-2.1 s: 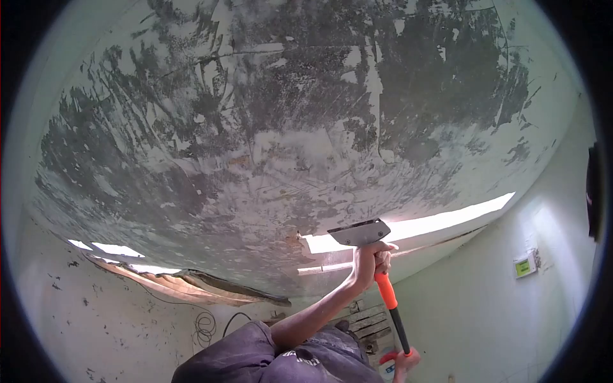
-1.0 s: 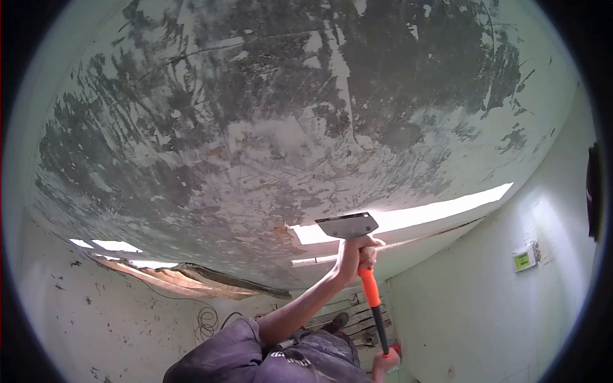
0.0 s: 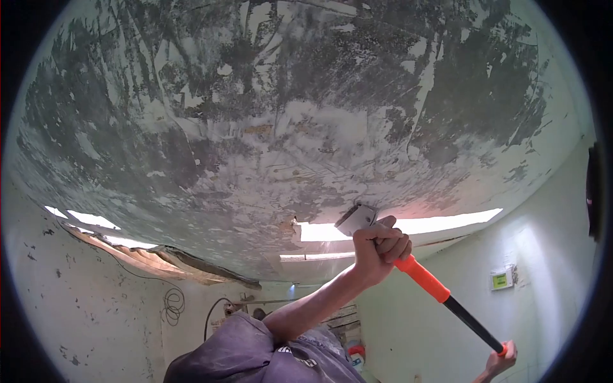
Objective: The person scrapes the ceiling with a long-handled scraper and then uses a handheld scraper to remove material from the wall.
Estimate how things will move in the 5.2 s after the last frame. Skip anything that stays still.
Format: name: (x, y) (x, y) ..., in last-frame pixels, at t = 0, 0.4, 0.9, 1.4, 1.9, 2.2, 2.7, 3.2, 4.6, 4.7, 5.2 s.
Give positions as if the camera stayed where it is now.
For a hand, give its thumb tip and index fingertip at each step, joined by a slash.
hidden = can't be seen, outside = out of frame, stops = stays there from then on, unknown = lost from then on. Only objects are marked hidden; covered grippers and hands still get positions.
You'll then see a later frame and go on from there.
long scraper with orange and black handle: (429, 283) (440, 281) (412, 276) (442, 287) (428, 291) (427, 292) (420, 292) (434, 288) (440, 281) (425, 281) (435, 288)
left hand: (394, 233)/(376, 242) (402, 231)/(384, 239) (355, 230)/(339, 240) (389, 234)/(370, 242) (381, 239)/(363, 245) (378, 238)/(360, 245) (370, 240)/(353, 244) (376, 236)/(360, 245) (367, 232)/(355, 240) (351, 235)/(340, 244) (374, 237)/(360, 244)
right hand: (507, 346)/(505, 350) (518, 345)/(517, 349) (521, 328)/(522, 333) (525, 351)/(525, 355) (516, 357)/(514, 363) (515, 360)/(514, 366) (516, 354)/(514, 359) (537, 348)/(536, 352) unknown

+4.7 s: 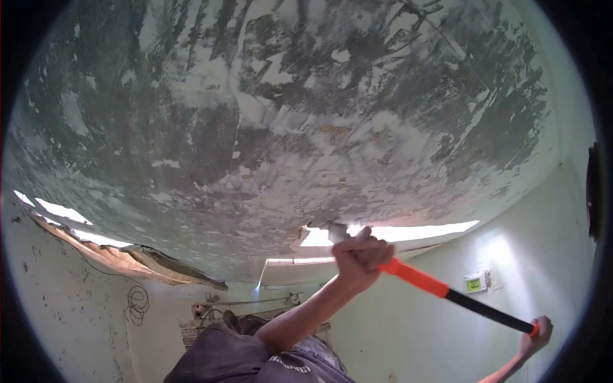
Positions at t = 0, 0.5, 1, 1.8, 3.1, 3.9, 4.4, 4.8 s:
long scraper with orange and black handle: (426, 282) (435, 289) (420, 292) (411, 290) (384, 306) (252, 285) (245, 290) (267, 283)
left hand: (370, 242)/(356, 250) (391, 244)/(374, 251) (378, 247)/(364, 255) (362, 248)/(349, 256) (302, 335)/(303, 326) (189, 319)/(183, 319) (184, 317)/(177, 317) (178, 322)/(172, 321)
right hand: (539, 322)/(538, 328) (534, 343)/(531, 348) (522, 346)/(519, 351) (520, 333)/(519, 339) (390, 330)/(379, 304) (349, 262)/(318, 258) (359, 257)/(334, 257) (387, 252)/(362, 251)

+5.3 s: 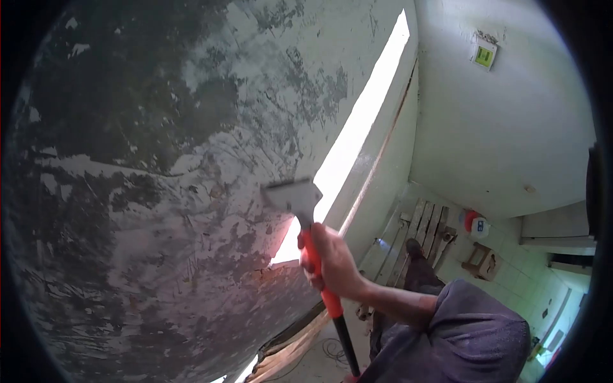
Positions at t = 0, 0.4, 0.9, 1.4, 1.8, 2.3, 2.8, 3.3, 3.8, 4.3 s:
long scraper with orange and black handle: (330, 299) (325, 316) (336, 315) (353, 300) (359, 309) (358, 274) (344, 304) (346, 312) (347, 311) (350, 297)
left hand: (337, 361)/(334, 364) (337, 367)/(334, 370) (353, 381)/outside outside (387, 378)/(385, 382) (390, 368)/(390, 377) (376, 372)/outside (379, 361)/(381, 378) (386, 355)/(387, 370) (382, 352)/(383, 366)
right hand: (321, 224)/(303, 248) (311, 252)/(296, 275) (318, 242)/(303, 268) (329, 210)/(308, 241) (319, 228)/(304, 258) (334, 184)/(314, 216) (317, 239)/(302, 262) (309, 251)/(299, 276) (312, 256)/(302, 277) (316, 234)/(303, 260)

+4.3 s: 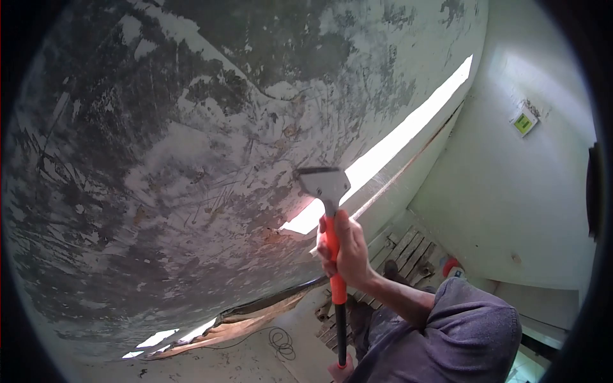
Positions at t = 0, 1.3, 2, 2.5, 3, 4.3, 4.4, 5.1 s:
long scraper with orange and black handle: (338, 287) (338, 287) (335, 285) (336, 270) (348, 258) (329, 282) (324, 292) (328, 280)
left hand: (340, 353)/(336, 367) (349, 345)/(349, 358) (340, 350)/(339, 362) (334, 342)/(330, 357) (342, 336)/(337, 347) (335, 352)/(332, 365) (338, 348)/(335, 361) (332, 352)/(328, 367)
right hand: (346, 212)/(321, 233) (349, 209)/(325, 231) (353, 202)/(326, 226) (362, 187)/(333, 214) (382, 169)/(352, 197) (364, 189)/(338, 221) (355, 204)/(325, 230) (364, 191)/(334, 217)

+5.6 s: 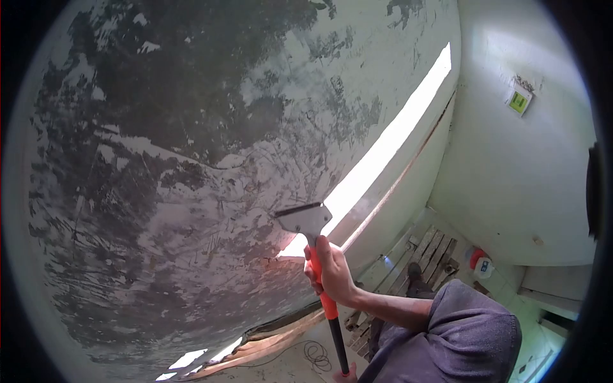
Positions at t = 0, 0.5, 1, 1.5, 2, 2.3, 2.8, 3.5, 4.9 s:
long scraper with orange and black handle: (329, 304) (335, 298) (339, 291) (334, 298) (327, 306) (328, 306) (328, 307) (353, 309) (351, 293)
left hand: (354, 361)/(349, 374) (353, 357)/(351, 368) (357, 356)/(354, 368) (360, 365)/(358, 376) (347, 370)/(348, 377) (337, 366)/(337, 371) (338, 357)/(339, 358) (378, 379)/(379, 380) (366, 375)/(367, 373)
right hand: (331, 229)/(312, 250) (332, 231)/(314, 249) (341, 230)/(323, 248) (319, 239)/(305, 255) (301, 248)/(290, 264) (299, 246)/(289, 265) (296, 252)/(289, 268) (297, 247)/(286, 264) (299, 242)/(286, 258)

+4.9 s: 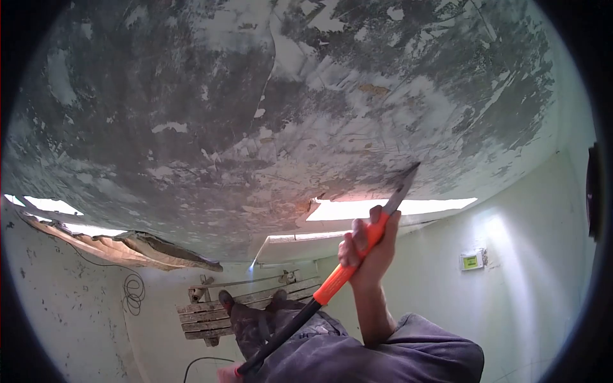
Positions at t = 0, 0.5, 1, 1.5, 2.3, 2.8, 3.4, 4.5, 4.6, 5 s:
long scraper with orange and black handle: (335, 282) (411, 285) (407, 284) (434, 254) (454, 251) (456, 249) (448, 261) (448, 257) (450, 253) (452, 248)
left hand: (245, 366)/(244, 364) (394, 286)/(394, 242) (423, 218)/(414, 234) (444, 206)/(431, 217) (446, 204)/(435, 211) (448, 199)/(440, 211) (449, 203)/(437, 213) (451, 207)/(439, 216) (450, 202)/(437, 210) (450, 198)/(435, 207)
right hand: (401, 216)/(374, 216) (445, 234)/(430, 238) (403, 307)/(396, 306) (439, 280)/(434, 292) (468, 278)/(465, 287) (462, 275)/(463, 286) (452, 292)/(447, 301) (463, 297)/(458, 306) (464, 293)/(462, 302) (468, 284)/(467, 291)

